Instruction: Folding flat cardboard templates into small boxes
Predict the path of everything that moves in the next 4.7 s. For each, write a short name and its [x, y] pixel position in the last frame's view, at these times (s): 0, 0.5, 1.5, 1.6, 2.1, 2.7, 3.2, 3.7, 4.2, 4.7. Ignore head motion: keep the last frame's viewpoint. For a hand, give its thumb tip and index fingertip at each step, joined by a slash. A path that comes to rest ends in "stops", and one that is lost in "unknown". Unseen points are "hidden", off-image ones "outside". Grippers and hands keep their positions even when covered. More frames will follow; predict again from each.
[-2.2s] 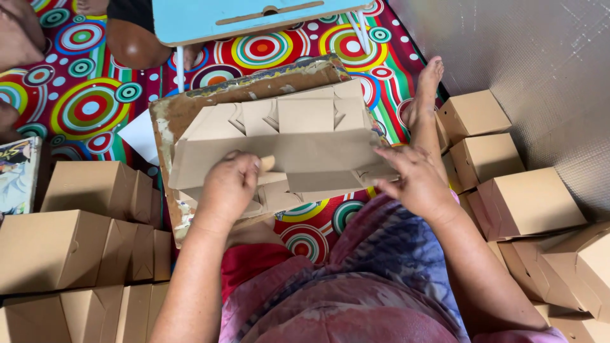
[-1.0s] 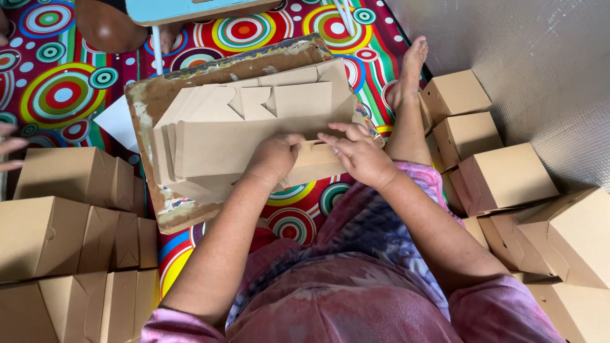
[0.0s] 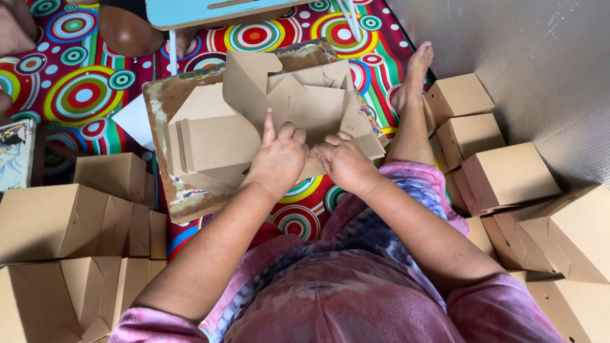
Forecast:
cardboard template folded into a box: [300, 114] [301, 115] [316, 110] [318, 110] [302, 112] [314, 109] [299, 117] [299, 115] [302, 112] [303, 110]
left hand: [298, 153]/[299, 152] [274, 170]/[229, 157] [287, 133]/[261, 115] [292, 134]/[266, 108] [269, 116]/[255, 106] [300, 170]/[301, 157] [259, 180]/[261, 171] [269, 167]/[263, 167] [265, 159]/[257, 162] [265, 163]/[260, 162]
right hand: [316, 156]/[317, 155] [314, 157]/[314, 157] [321, 147]/[320, 144] [318, 147]/[317, 146] [351, 135]/[352, 122] [345, 174]/[335, 170] [294, 160]/[290, 140] [296, 159]/[297, 156] [306, 153]/[307, 153] [304, 149]/[305, 151]

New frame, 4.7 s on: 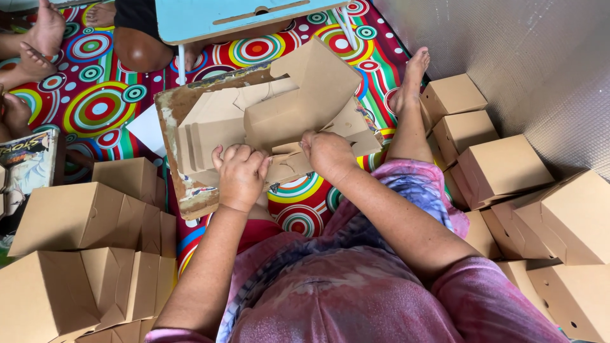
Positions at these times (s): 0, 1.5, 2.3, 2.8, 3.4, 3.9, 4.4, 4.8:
left hand: [268, 160]/[263, 159] [284, 152]/[278, 141] [271, 145]/[267, 145] [282, 151]/[282, 148] [284, 150]/[286, 149] [285, 150]/[287, 146] [289, 141]/[282, 141] [292, 149]/[288, 149]
right hand: [305, 146]/[306, 148] [301, 146]/[305, 145] [331, 135]/[333, 130] [308, 148]/[309, 139] [311, 141]/[318, 138] [312, 140]/[322, 140] [319, 146]/[327, 139] [313, 141]/[319, 137]

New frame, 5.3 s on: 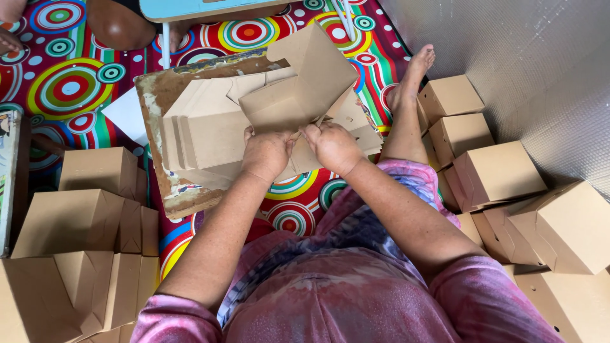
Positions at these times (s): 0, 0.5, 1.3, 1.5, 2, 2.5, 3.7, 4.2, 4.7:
cardboard template folded into a box: [303, 97] [304, 99] [306, 98] [321, 108] [316, 110] [320, 112] [307, 108] [301, 112] [296, 116]
left hand: [291, 142]/[292, 143] [290, 142]/[289, 143] [288, 145]/[287, 149] [299, 158]/[298, 162] [281, 155]/[277, 154] [293, 152]/[300, 141] [292, 145]/[288, 143] [290, 141]/[287, 140] [279, 145]/[265, 121]
right hand: [305, 136]/[311, 132] [322, 165]/[318, 139] [314, 138]/[321, 142] [323, 150]/[330, 152] [320, 153]/[330, 162] [318, 158]/[329, 167] [317, 133]/[316, 110] [298, 134]/[305, 123] [292, 154]/[285, 138]

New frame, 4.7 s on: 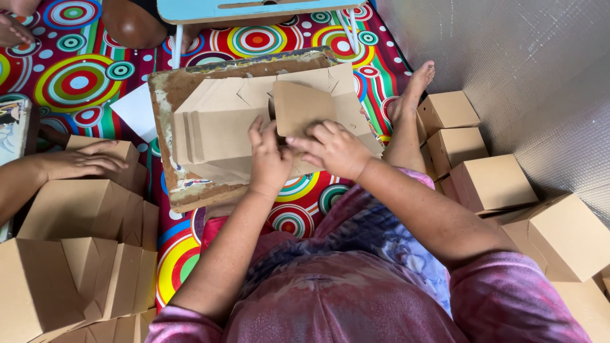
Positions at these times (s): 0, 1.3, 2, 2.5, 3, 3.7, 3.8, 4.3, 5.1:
cardboard template folded into a box: [305, 119] [346, 171] [342, 166] [335, 179] [316, 219] [319, 224] [317, 226] [322, 218] [327, 234]
left hand: [286, 147]/[274, 123] [337, 192]/[336, 171] [335, 176]/[329, 156] [324, 176]/[317, 137] [327, 207]/[329, 172] [331, 193]/[339, 178] [329, 192]/[339, 177] [304, 185]/[318, 165] [308, 216]/[306, 188]
right hand: [301, 155]/[295, 139] [364, 189]/[362, 156] [353, 172]/[347, 150] [341, 195]/[343, 150] [338, 191]/[341, 180] [332, 233]/[330, 221] [328, 239]/[326, 226] [333, 232]/[333, 213] [346, 208]/[323, 192]

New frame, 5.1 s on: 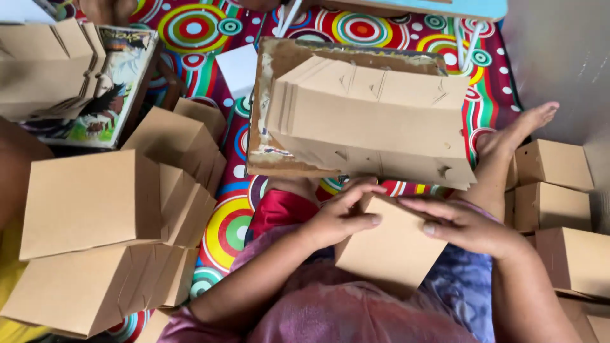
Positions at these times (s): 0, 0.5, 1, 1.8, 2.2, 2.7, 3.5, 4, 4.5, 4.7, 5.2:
cardboard template folded into a box: [391, 243] [363, 241] [367, 221] [374, 216] [372, 197] [260, 252] [272, 235] [265, 243] [207, 267] [156, 310] [143, 285]
folded brown cardboard box: [154, 329] [154, 329] [154, 329] [154, 329] [154, 329] [154, 329] [170, 285] [180, 285] [175, 269] stops
folded brown cardboard box with vent holes: [69, 288] [69, 288] [69, 288] [115, 247] [125, 236] [133, 223] [110, 211] stops
left hand: [378, 219]/[384, 191] [345, 214]/[343, 184] [176, 322]/[170, 312] [132, 259]/[140, 241] [111, 308]/[80, 312] [154, 253]/[121, 265] [169, 312]/[154, 325] [201, 296]/[165, 280] [192, 319]/[181, 281] [141, 342]/[120, 332] [228, 261]/[216, 242]
right hand: [421, 226]/[400, 200] [397, 217]/[382, 187] [412, 200]/[400, 185] [417, 200]/[407, 187] [422, 174]/[407, 159] [297, 200]/[284, 189] [310, 195]/[299, 199] [292, 198]/[292, 207] [247, 234]/[240, 224] [244, 256]/[230, 248] [359, 184]/[350, 180]

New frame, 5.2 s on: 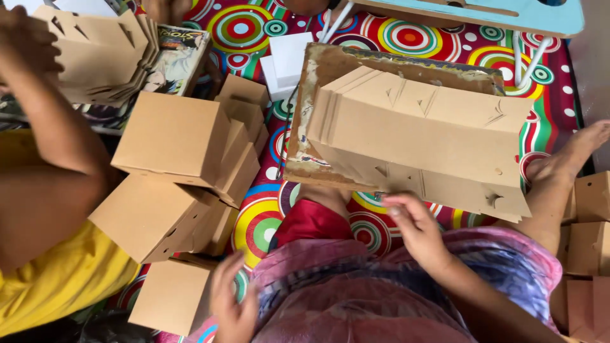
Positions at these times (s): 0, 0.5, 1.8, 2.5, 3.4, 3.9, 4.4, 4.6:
cardboard template folded into a box: [174, 295] [174, 295] [174, 295] [174, 295] [174, 295] [144, 331] [156, 315] [170, 285]
small brown cardboard box: hidden [235, 95] [238, 58] [214, 105] [219, 97] hidden hidden hidden
left hand: [249, 277]/[240, 257] [254, 86]/[245, 67] [263, 60]/[233, 26] [257, 103]/[230, 83] [187, 337]/[190, 335] outside [150, 322]/[130, 341] [172, 307]/[156, 314]
right hand: [390, 211]/[381, 205] [533, 182]/[534, 178] [525, 192]/[523, 204] [425, 264]/[422, 259] [419, 260]/[416, 254] stops

